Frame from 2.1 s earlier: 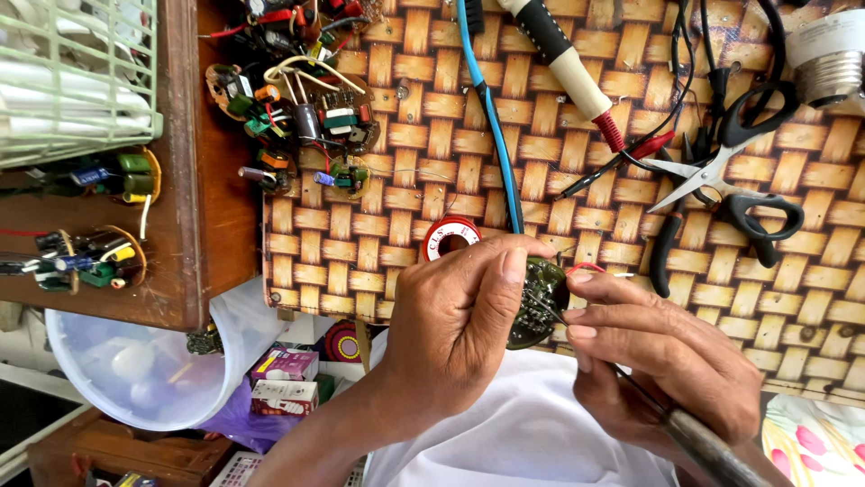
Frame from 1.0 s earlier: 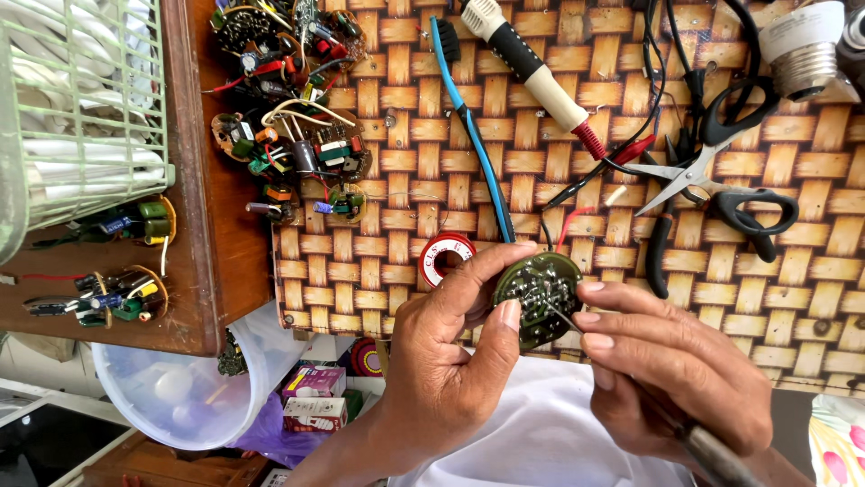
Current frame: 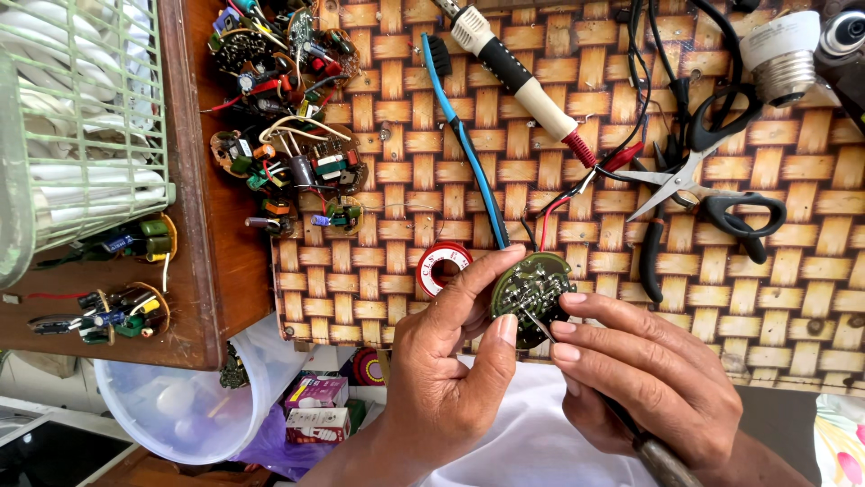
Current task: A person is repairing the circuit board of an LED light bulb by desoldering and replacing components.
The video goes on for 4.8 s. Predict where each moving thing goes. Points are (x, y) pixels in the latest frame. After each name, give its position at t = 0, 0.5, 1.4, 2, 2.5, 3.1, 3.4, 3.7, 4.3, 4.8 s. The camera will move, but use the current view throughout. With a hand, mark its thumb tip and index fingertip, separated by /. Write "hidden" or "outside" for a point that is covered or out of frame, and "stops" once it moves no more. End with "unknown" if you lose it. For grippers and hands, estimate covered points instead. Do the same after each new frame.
round green circuit board: (531, 298) (530, 298) (521, 310) (522, 311) (525, 309) (532, 314) (530, 315) (524, 313) (523, 296) (529, 301)
wooden-handled knife: (641, 441) (649, 446) (644, 441) (643, 439) (654, 438) (661, 439) (661, 438) (658, 436) (673, 429) (650, 444)
left hand: (511, 323)/(517, 254) (508, 319)/(517, 255) (501, 315)/(513, 264) (502, 320)/(515, 267) (502, 321)/(515, 265) (495, 321)/(526, 268) (495, 319)/(530, 266) (502, 323)/(516, 257) (501, 320)/(513, 253) (508, 334)/(507, 260)
right hand: (567, 379)/(560, 350) (572, 388)/(564, 354) (574, 380)/(562, 349) (572, 380)/(564, 348) (585, 373)/(573, 348) (585, 377)/(575, 350) (583, 375)/(573, 348) (578, 380)/(571, 346) (600, 371)/(575, 338) (585, 382)/(572, 353)

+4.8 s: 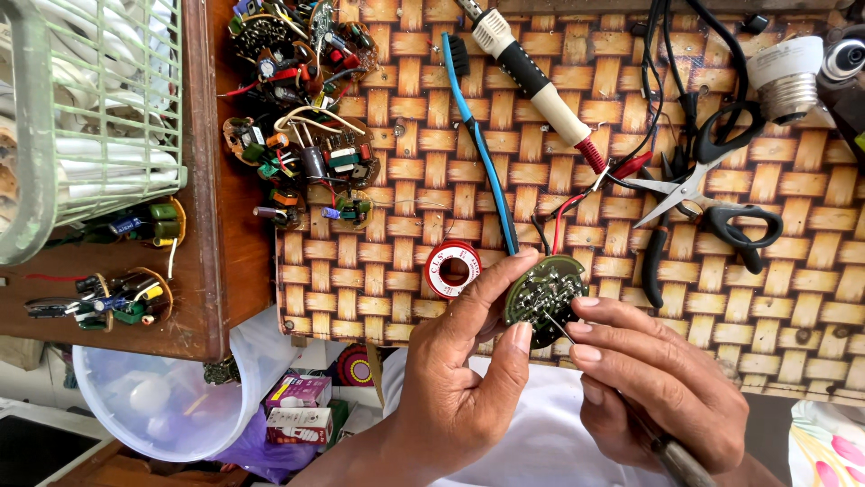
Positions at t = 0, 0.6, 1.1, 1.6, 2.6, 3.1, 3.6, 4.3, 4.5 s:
round green circuit board: (546, 299) (551, 299) (556, 303) (555, 297) (566, 283) (584, 295) (576, 288) (556, 266) (554, 260)
wooden-handled knife: (661, 441) (675, 444) (675, 447) (666, 435) (677, 372) (720, 353) (714, 321) (796, 343) (748, 374)
left hand: (525, 331)/(525, 258) (536, 334)/(526, 257) (539, 341)/(532, 266) (539, 336)/(532, 263) (536, 317)/(535, 238) (525, 309)/(542, 270) (551, 301)/(537, 231) (534, 277)/(530, 231) (531, 276)/(528, 231)
right hand: (597, 381)/(584, 352) (604, 374)/(591, 346) (603, 379)/(586, 349) (600, 369)/(583, 344) (619, 306)/(618, 280) (636, 285)/(639, 261) (615, 262)/(616, 244) (691, 298)/(691, 266) (653, 331)/(643, 301)

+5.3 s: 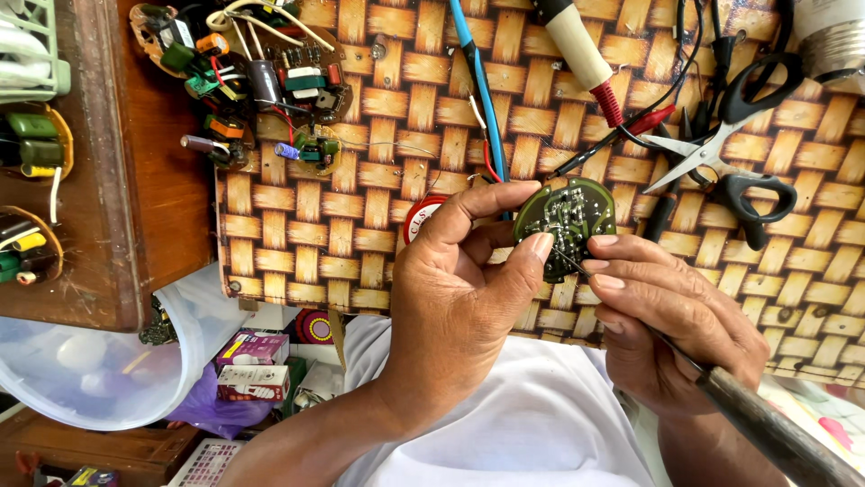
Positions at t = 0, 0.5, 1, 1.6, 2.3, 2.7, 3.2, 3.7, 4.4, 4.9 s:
wooden-handled knife: (711, 377) (711, 378) (710, 375) (705, 378) (700, 381) (708, 375) (705, 369) (689, 376) (686, 383) (690, 374)
right hand: (612, 315)/(603, 282) (615, 311)/(607, 283) (617, 309)/(608, 281) (609, 310)/(603, 280) (605, 308)/(602, 285) (605, 308)/(597, 290) (604, 300)/(593, 293) (596, 299)/(582, 294) (588, 308)/(579, 296) (600, 305)/(585, 288)

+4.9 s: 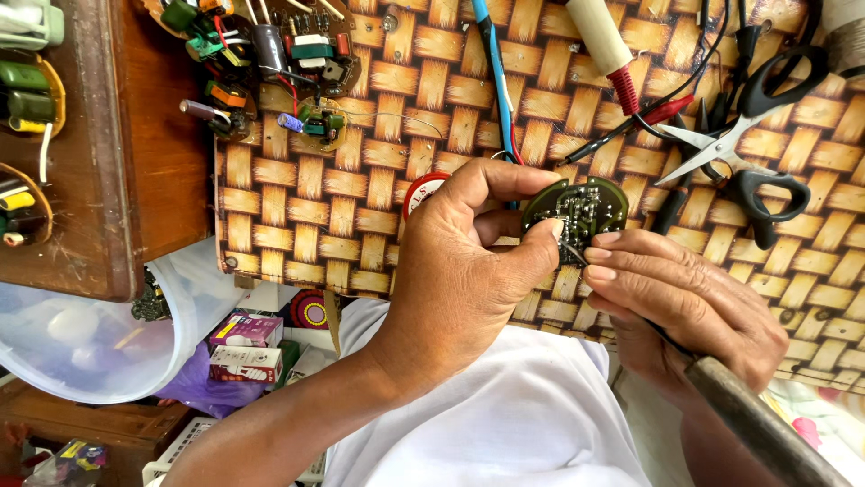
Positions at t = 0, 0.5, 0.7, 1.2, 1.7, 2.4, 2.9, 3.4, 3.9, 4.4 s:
round green circuit board: (574, 222) (576, 220) (575, 219) (575, 219) (575, 218) (592, 217) (594, 209) (592, 218) (581, 222) (560, 219)
wooden-handled knife: (699, 367) (710, 364) (704, 361) (705, 359) (701, 358) (721, 326) (734, 282) (734, 277) (727, 280) (700, 282)
left hand: (554, 226)/(549, 186) (555, 227)/(550, 187) (557, 225)/(552, 185) (558, 227)/(549, 186) (558, 224)/(550, 184) (573, 231)/(547, 182) (568, 280)/(547, 181) (599, 299)/(586, 236) (582, 285)/(578, 245) (559, 262)/(559, 236)
right hand: (608, 294)/(593, 276) (607, 299)/(603, 277) (609, 294)/(597, 277) (613, 293)/(597, 276) (610, 289)/(595, 277) (655, 233)/(666, 194) (648, 210)/(656, 169) (638, 210)/(636, 177) (624, 215)/(623, 182) (611, 217)/(604, 184)

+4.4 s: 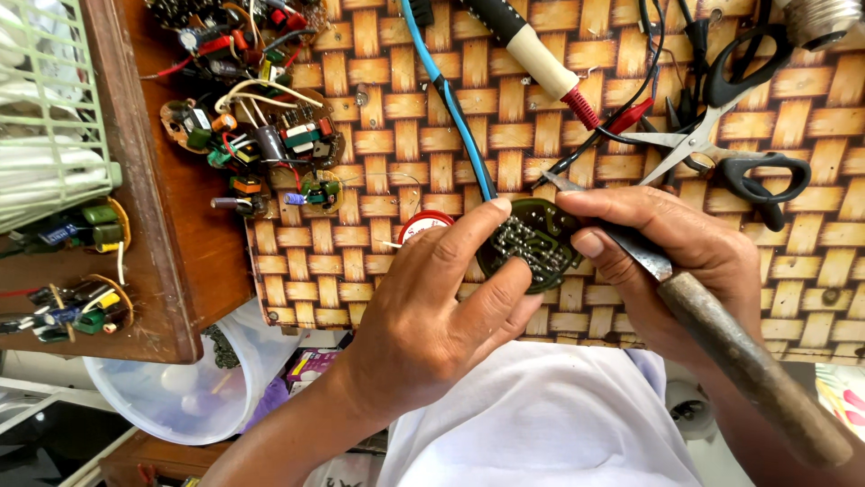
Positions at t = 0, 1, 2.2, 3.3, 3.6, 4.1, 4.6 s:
round green circuit board: (528, 245) (530, 242) (521, 256) (521, 269) (523, 277) (515, 283) (510, 260)
wooden-handled knife: (676, 285) (742, 307) (765, 254) (780, 249) (782, 250) (787, 264) (762, 255)
left hand: (535, 284)/(523, 263) (543, 286)/(517, 259) (529, 305)/(513, 285) (538, 323)/(499, 305) (545, 331)/(504, 317) (547, 337)/(497, 314) (533, 312)/(499, 281)
right hand: (580, 235)/(568, 204) (618, 261)/(605, 243) (640, 266)/(610, 247) (652, 270)/(621, 246) (659, 274)/(623, 254) (664, 268)/(634, 242) (649, 229)/(612, 181)

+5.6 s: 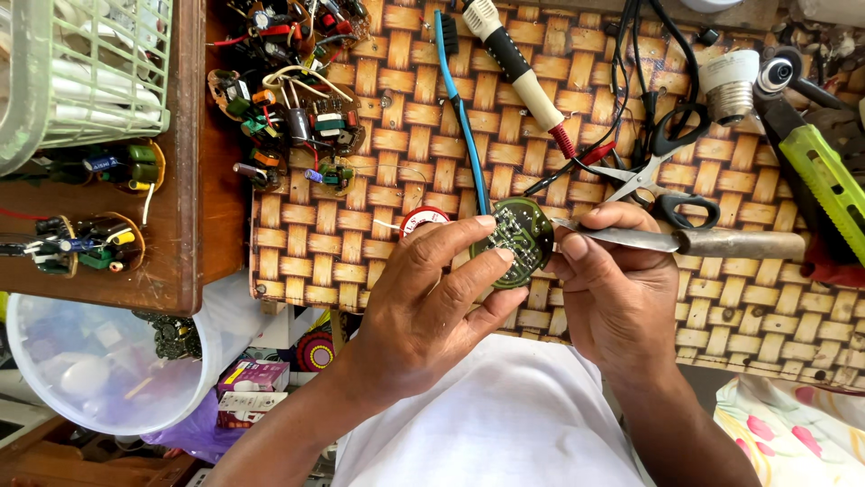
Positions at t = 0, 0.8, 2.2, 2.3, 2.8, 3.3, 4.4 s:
round green circuit board: (512, 242) (526, 248) (547, 261) (547, 260) (543, 257) (543, 258) (538, 262)
wooden-handled knife: (681, 242) (683, 256) (689, 261) (686, 260) (677, 252) (676, 251) (691, 275)
left hand: (519, 287)/(502, 258) (528, 293)/(512, 268) (545, 317)/(506, 231) (534, 306)/(511, 235) (529, 297)/(511, 233) (531, 297)/(510, 237) (521, 284)/(509, 237)
right hand: (573, 241)/(590, 220) (591, 245)/(596, 229) (600, 269)/(611, 254) (595, 270)/(611, 256) (588, 265)/(602, 250) (589, 266)/(598, 250) (581, 279)/(596, 264)

